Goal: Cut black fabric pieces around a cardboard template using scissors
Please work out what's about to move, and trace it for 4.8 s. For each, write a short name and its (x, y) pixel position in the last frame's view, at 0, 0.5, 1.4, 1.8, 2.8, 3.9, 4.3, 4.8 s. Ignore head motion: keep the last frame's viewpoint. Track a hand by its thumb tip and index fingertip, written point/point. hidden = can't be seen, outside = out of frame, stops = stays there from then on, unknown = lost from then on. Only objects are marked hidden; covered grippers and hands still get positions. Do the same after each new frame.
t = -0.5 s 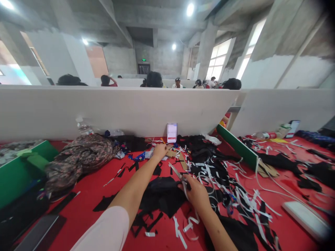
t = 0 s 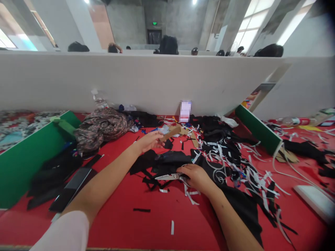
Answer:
silver scissors: (174, 176) (196, 182) (191, 173) (193, 173) (182, 176) (183, 155) (169, 158) (174, 199)
brown cardboard template: (171, 133) (155, 148) (152, 163) (143, 158) (154, 160) (161, 172) (162, 171) (152, 173)
large jagged black fabric: (163, 163) (166, 166) (166, 174) (164, 173) (167, 172) (165, 177) (164, 181) (169, 167)
left hand: (163, 137)/(164, 137) (149, 151)/(148, 153) (146, 173)/(146, 168) (138, 166)/(136, 164) (151, 164)/(147, 160) (154, 167)/(158, 167) (154, 175)/(159, 166) (143, 175)/(148, 169)
right hand: (185, 177)/(176, 173) (212, 185)/(198, 180) (205, 175)/(194, 171) (205, 175)/(195, 170) (194, 179)/(185, 173) (189, 160)/(186, 156) (175, 164)/(173, 158) (191, 197)/(179, 195)

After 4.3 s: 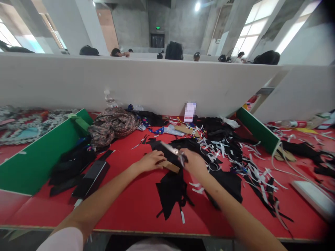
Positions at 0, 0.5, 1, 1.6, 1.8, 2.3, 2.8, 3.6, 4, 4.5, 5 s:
silver scissors: (177, 153) (183, 189) (184, 203) (185, 204) (186, 202) (183, 173) (218, 160) (216, 168) (207, 178) (189, 185) (170, 202)
brown cardboard template: (170, 166) (161, 167) (158, 156) (166, 165) (167, 162) (161, 161) (144, 133) (167, 153) (167, 153) (167, 154) (165, 142)
large jagged black fabric: (173, 174) (177, 162) (177, 170) (179, 172) (180, 174) (181, 181) (157, 153) (156, 147) (150, 149) stops
squarish black fabric piece: (228, 187) (228, 187) (228, 187) (228, 187) (228, 187) (228, 187) (228, 187) (228, 187) (213, 176) (182, 163) (178, 169)
left hand: (164, 168)/(168, 161) (154, 169)/(158, 163) (151, 156)/(156, 151) (163, 153)/(175, 152) (169, 169)/(167, 161) (157, 170)/(160, 161) (143, 140)/(143, 134) (161, 158)/(168, 149) (197, 163)/(205, 157) (163, 160)/(169, 152) (164, 147)/(163, 139)
right hand: (183, 159)/(181, 153) (199, 187)/(188, 186) (200, 200)/(185, 198) (202, 201)/(186, 197) (203, 199)/(188, 195) (193, 178)/(186, 173) (218, 169)/(218, 162) (220, 178)/(222, 169) (209, 188)/(208, 182) (204, 191)/(192, 181) (184, 204)/(176, 196)

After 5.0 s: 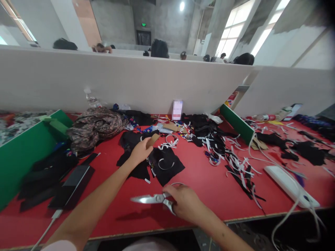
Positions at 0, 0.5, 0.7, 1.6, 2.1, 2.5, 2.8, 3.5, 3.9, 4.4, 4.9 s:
silver scissors: (159, 199) (174, 152) (192, 144) (162, 185) (162, 183) (159, 169) (172, 161) (170, 168) stops
brown cardboard template: (153, 140) (138, 145) (141, 148) (159, 164) (162, 166) (162, 163) (165, 165) (159, 167) stops
squarish black fabric piece: (166, 165) (166, 165) (168, 167) (169, 165) (173, 166) (174, 165) (165, 176) (165, 170) (165, 169) (165, 168) (165, 165)
left hand: (152, 146)/(152, 137) (144, 150)/(136, 145) (159, 155)/(152, 150) (141, 163)/(140, 162) (151, 162)/(150, 163) (157, 162)/(156, 161) (157, 160)/(155, 162) (157, 161)/(158, 156) (159, 163)/(160, 158) (160, 166)/(160, 158) (161, 164)/(161, 161)
right hand: (172, 199)/(165, 193) (179, 158)/(178, 153) (194, 152)/(195, 146) (170, 185)/(163, 181) (171, 184)/(165, 179) (161, 177)/(166, 172) (172, 169)/(173, 165) (164, 171)/(167, 169) stops

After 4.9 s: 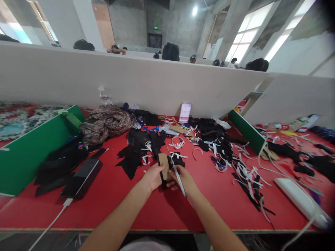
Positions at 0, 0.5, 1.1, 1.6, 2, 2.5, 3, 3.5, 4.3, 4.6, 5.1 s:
silver scissors: (175, 170) (188, 179) (184, 185) (181, 189) (175, 188) (176, 183) (175, 184) (175, 185) (182, 186) (184, 187) (187, 187)
brown cardboard template: (164, 166) (165, 155) (164, 152) (161, 149) (163, 150) (165, 153) (164, 151) (165, 152) (166, 161) (169, 161) (158, 160)
squarish black fabric piece: (171, 166) (173, 160) (172, 155) (171, 153) (173, 154) (174, 155) (174, 154) (175, 154) (174, 155) (177, 156) (178, 158)
left hand: (166, 165)/(167, 162) (167, 155)/(167, 150) (165, 152)/(164, 148) (162, 148)/(160, 144) (165, 149)/(161, 144) (166, 153)/(162, 147) (166, 151)/(161, 146) (167, 152)/(163, 148) (170, 163)/(169, 159) (165, 158)/(169, 159) (182, 164)/(178, 164)
right hand: (168, 170)/(172, 171) (184, 180)/(180, 177) (182, 188)/(176, 189) (182, 195)/(174, 193) (181, 191)/(166, 197) (180, 183)/(164, 195) (179, 185)/(164, 195) (179, 185)/(166, 197) (186, 188)/(175, 191) (186, 190)/(176, 194) (188, 191)/(179, 197)

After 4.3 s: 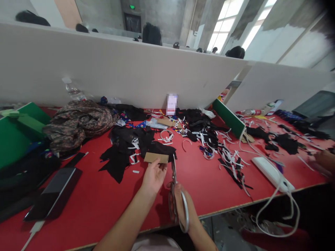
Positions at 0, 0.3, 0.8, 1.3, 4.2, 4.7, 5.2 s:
brown cardboard template: (156, 158) (159, 158) (147, 160) stops
squarish black fabric piece: (163, 151) (166, 152) (168, 153) stops
left hand: (160, 159)/(159, 156) (154, 155)/(159, 156) (173, 159)/(169, 160) (177, 159)/(171, 160) (178, 160)/(175, 156) (179, 162)/(174, 157) (179, 163)/(175, 160)
right hand: (178, 184)/(168, 187) (179, 186)/(169, 190) (181, 187)/(172, 192) (185, 188)/(174, 199) unknown

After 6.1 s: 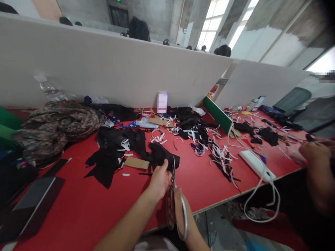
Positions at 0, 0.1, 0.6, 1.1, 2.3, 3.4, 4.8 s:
left hand: (169, 158)/(171, 161) (169, 158)/(171, 161) (168, 160)/(174, 167) (168, 160)/(174, 166) (170, 162)/(177, 165) (169, 159)/(175, 165) (168, 160)/(174, 170)
right hand: (177, 187)/(169, 200) (179, 187)/(169, 201) (184, 183)/(170, 198) (183, 183)/(169, 192) (184, 183)/(170, 192) (187, 182)/(170, 188) (186, 181)/(171, 190)

